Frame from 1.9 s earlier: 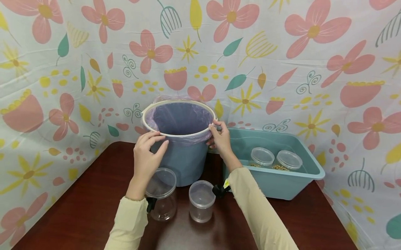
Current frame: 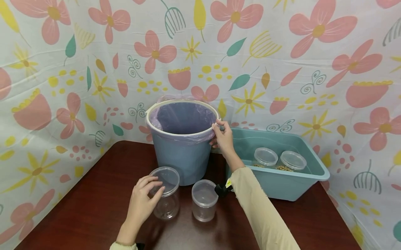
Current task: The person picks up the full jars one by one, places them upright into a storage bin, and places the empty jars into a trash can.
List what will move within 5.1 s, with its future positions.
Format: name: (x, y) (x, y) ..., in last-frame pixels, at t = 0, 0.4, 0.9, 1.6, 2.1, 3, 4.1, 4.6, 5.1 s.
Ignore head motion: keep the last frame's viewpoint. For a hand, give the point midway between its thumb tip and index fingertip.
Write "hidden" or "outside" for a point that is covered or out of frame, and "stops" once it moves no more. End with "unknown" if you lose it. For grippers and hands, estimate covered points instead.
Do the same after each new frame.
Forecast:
large empty clear plastic jar: (165, 193) (165, 193) (166, 192) (161, 188) (160, 179) (153, 154) (148, 108) (164, 100) (175, 111)
left hand: (170, 187) (171, 187) (174, 188) (170, 178) (169, 169) (159, 142) (147, 99) (166, 97) (180, 109)

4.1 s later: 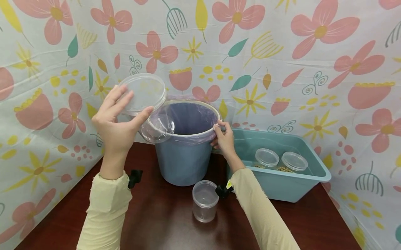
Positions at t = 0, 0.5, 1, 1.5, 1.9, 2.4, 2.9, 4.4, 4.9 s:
large empty clear plastic jar: (149, 108) (166, 100) (177, 111) (177, 119) (178, 123) (177, 126) (176, 129) stops
left hand: (149, 100) (167, 97) (182, 110) (184, 116) (186, 121) (186, 124) (186, 126) (196, 162) (205, 179)

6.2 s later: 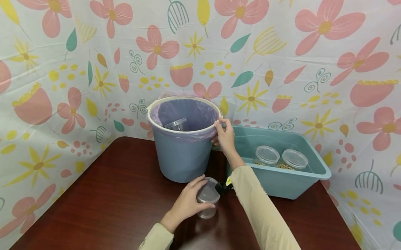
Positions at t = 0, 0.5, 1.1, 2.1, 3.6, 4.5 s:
small empty clear plastic jar: (207, 197) (206, 194) (200, 179) (195, 155) (179, 105) (178, 117)
left hand: (218, 193) (218, 189) (214, 175) (207, 150) (188, 102) (187, 115)

